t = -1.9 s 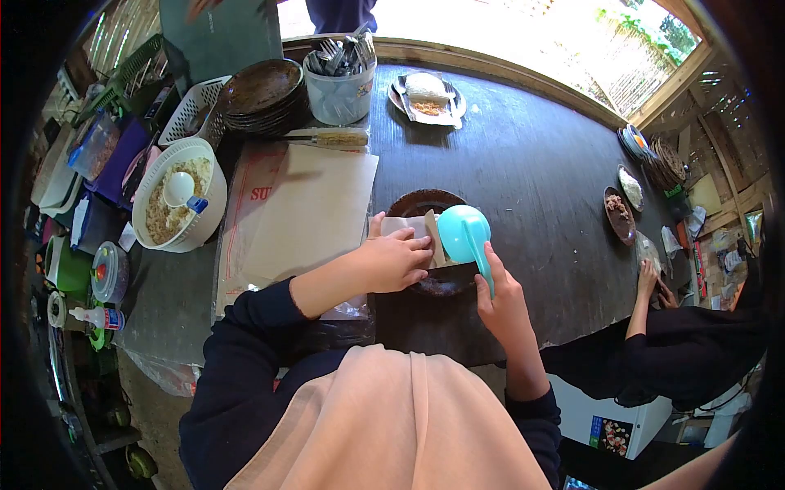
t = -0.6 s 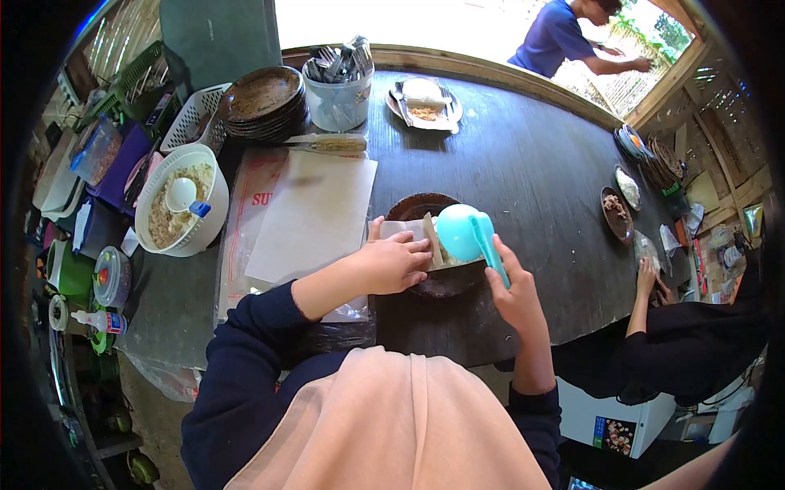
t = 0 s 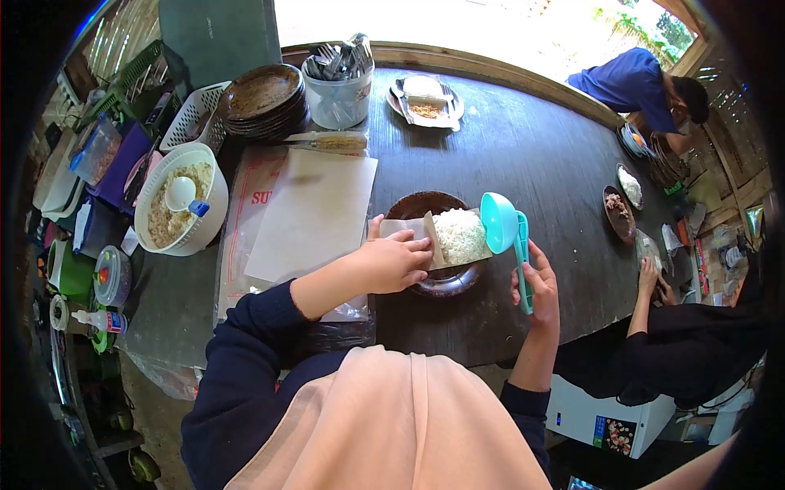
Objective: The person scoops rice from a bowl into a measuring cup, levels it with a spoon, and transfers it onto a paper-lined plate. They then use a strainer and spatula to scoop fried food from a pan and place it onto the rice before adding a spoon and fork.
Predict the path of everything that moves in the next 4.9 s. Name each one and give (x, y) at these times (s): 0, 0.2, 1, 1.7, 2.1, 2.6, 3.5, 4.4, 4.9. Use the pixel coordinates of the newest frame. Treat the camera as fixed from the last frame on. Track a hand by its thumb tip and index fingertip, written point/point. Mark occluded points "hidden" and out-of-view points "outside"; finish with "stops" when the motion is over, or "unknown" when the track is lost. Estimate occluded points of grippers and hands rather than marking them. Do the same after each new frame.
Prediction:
turquoise plastic measuring scoop: (505, 230) (501, 226) (466, 212) (453, 228) (486, 211) (508, 231) (474, 236) (495, 239) (357, 208)
right hand: (526, 264)/(525, 241) (523, 259)/(521, 236) (499, 220)/(492, 199) (487, 257)/(480, 221) (519, 239)/(515, 217) (533, 264)/(528, 242) (499, 278)/(502, 249) (517, 288)/(513, 261) (385, 276)/(386, 262)

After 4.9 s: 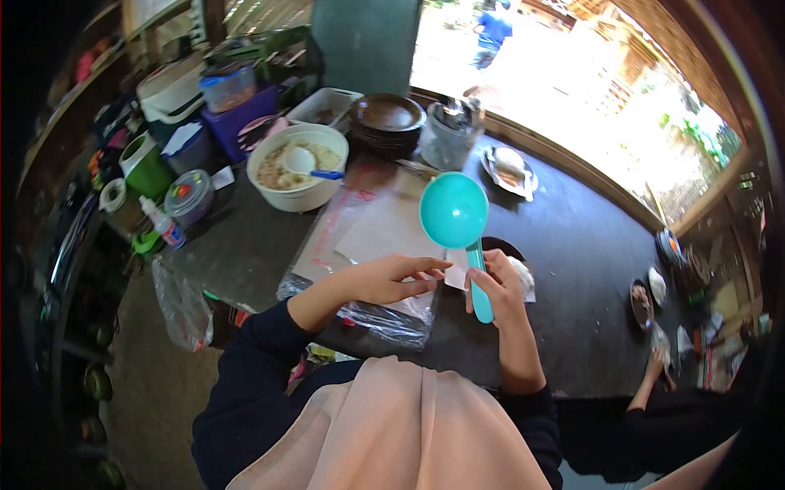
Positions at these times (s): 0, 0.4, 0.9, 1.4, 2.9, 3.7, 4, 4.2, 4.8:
turquoise plastic measuring scoop: (457, 223) (303, 147) (294, 162) stops
round brown plate: (488, 267) (488, 267) (488, 267) (488, 267) (487, 282) stops
folded paper liner with rice mound: (509, 277) (509, 277) (509, 277) (509, 277) (487, 284) stops
left hand: (432, 286)/(448, 268) (330, 221)/(319, 184) (285, 197)/(296, 185) (321, 225)/(322, 211) (450, 252)/(449, 260) (446, 278)/(444, 291) (439, 282)/(442, 291) (410, 319)/(410, 330) (331, 449)/(325, 458)
right hand: (474, 268)/(475, 261) (315, 176)/(322, 159) (290, 175)/(292, 173) (328, 211)/(332, 194) (527, 306)/(528, 301) (533, 289)/(533, 281) (542, 291)/(543, 281) (494, 338)/(487, 332) (332, 431)/(352, 436)

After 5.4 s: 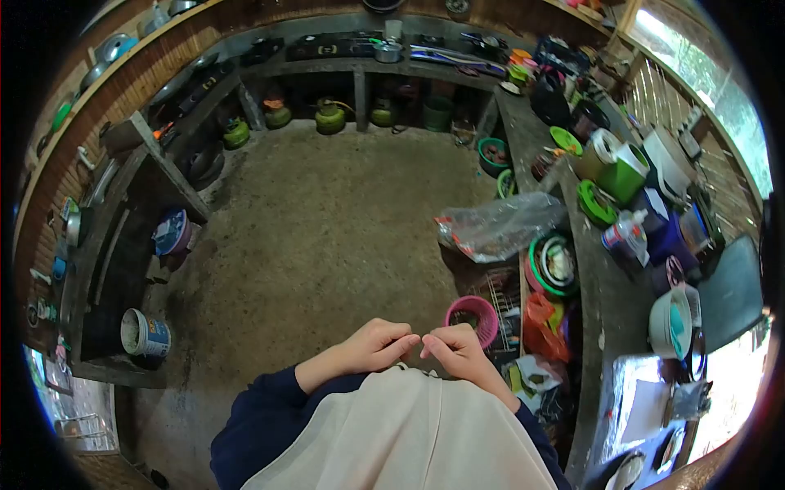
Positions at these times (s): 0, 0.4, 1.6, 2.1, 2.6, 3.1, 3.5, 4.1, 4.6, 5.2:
metal mesh strainer with fried bits: hidden (490, 41) (490, 41) (490, 41) (490, 41) (490, 41) (490, 41) (495, 25) (496, 25) (491, 35)
left hand: (416, 340)/(406, 352) (381, 249)/(394, 247) (419, 57)/(416, 59) (448, 44)/(452, 46) (468, 42)/(471, 45) (471, 29)/(473, 27) (469, 36)/(465, 33) stops
right hand: (426, 340)/(427, 354) (420, 238)/(417, 254) (448, 49)/(444, 55) (472, 54)/(468, 55) (487, 47)/(485, 48) (505, 44)/(507, 41) (506, 52)/(508, 50) (510, 36)/(510, 35) (508, 38)/(509, 37) (505, 43)/(506, 43)

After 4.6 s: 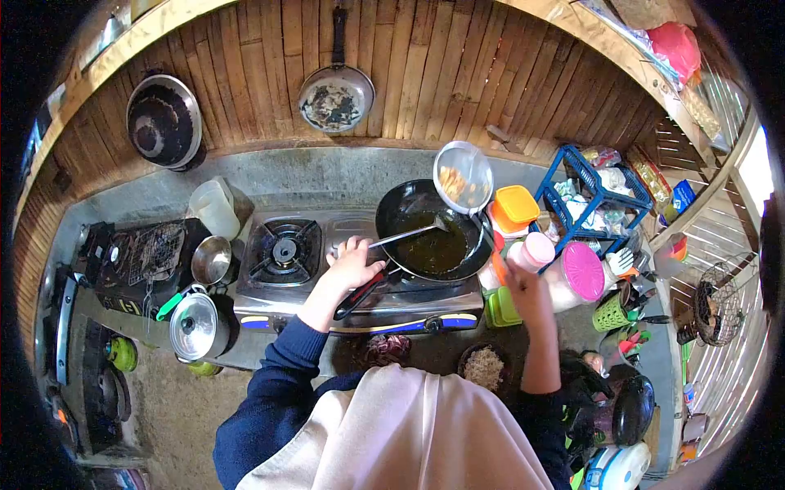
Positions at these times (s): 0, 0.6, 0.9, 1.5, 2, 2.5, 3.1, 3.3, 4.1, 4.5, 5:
metal mesh strainer with fried bits: (464, 178) (446, 223) (468, 173) (452, 197) (461, 173) (462, 171) (467, 165) (450, 228) (476, 159) (451, 204) (435, 225)
long-handled metal spatula: (405, 235) (397, 237) (406, 235) (403, 235) (403, 236) (405, 235) (403, 235) (397, 237) hidden hidden (389, 238)
right hand: (507, 279)/(510, 265) (493, 296)/(496, 283) (513, 274)/(518, 260) (502, 287)/(505, 271) (510, 275)/(514, 258) (517, 273)/(520, 257) (522, 265)/(527, 248) (499, 298)/(501, 284) (533, 265)/(537, 248) (500, 278)/(503, 266) (492, 284)/(493, 273)

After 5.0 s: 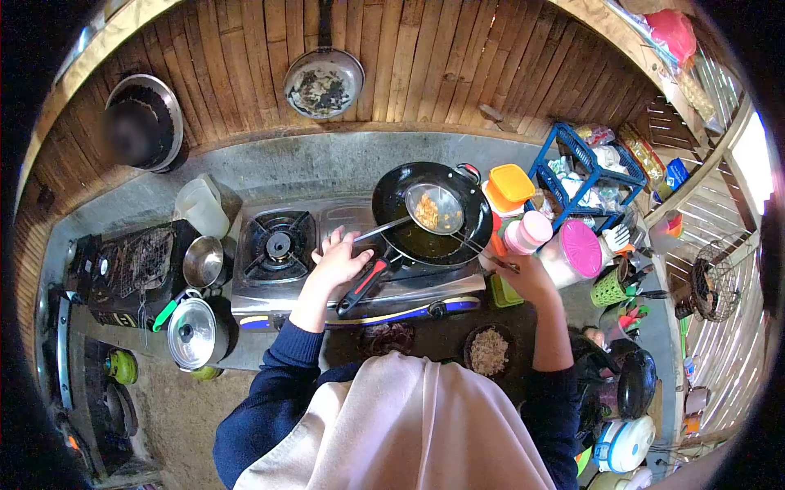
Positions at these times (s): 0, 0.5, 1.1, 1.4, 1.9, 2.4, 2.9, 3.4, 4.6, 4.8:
metal mesh strainer with fried bits: (435, 209) (461, 168) (484, 156) (462, 166) (466, 140) (428, 187) (401, 183) (391, 168) (442, 148) (432, 193)
long-handled metal spatula: (389, 225) (398, 223) (398, 222) (399, 222) (402, 222) (393, 225) (393, 225) (408, 220) (462, 224) (464, 237)
left hand: (371, 256)/(356, 234) (367, 248)/(347, 224) (363, 245)/(340, 220) (365, 247)/(345, 224) (373, 249)/(355, 225) (452, 268)/(456, 267) (417, 254)/(417, 259) (372, 248)/(381, 256) (401, 220)/(408, 227) (400, 249)/(407, 256)
right hand: (499, 267)/(499, 256) (560, 229)/(557, 218) (581, 215)/(577, 207) (538, 248)/(538, 232) (535, 245)/(535, 230) (471, 282)/(475, 264) (416, 298)/(421, 294) (363, 240)/(362, 224) (473, 252)/(473, 247) (474, 261)/(474, 261)

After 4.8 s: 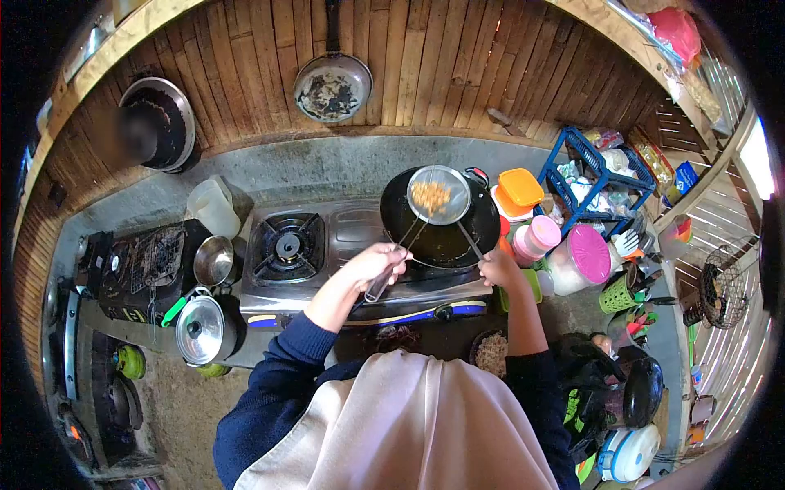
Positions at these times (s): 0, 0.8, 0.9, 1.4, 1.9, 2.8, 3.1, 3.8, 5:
metal mesh strainer with fried bits: (438, 196) (445, 156) (450, 163) (448, 190) (438, 195) (431, 194) (429, 193) (429, 200) (460, 142)
long-handled metal spatula: (470, 240) (499, 219) (488, 228) (490, 233) (485, 235) (483, 233) (485, 231) (499, 232) (493, 183)
left hand: (405, 252)/(412, 258) (413, 233)/(421, 240) (418, 237)/(425, 244) (419, 254)/(424, 261) (411, 257)/(417, 262) (404, 257)/(409, 263) (403, 258)/(409, 264) (402, 261)/(408, 267) (431, 215)/(432, 224)
right hand: (480, 264)/(480, 264) (513, 258)/(514, 244) (509, 263)/(511, 249) (505, 269)/(509, 256) (500, 272)/(503, 260) (500, 278)/(501, 266) (504, 279)/(504, 269) (516, 276)/(516, 266) (539, 215)/(531, 213)

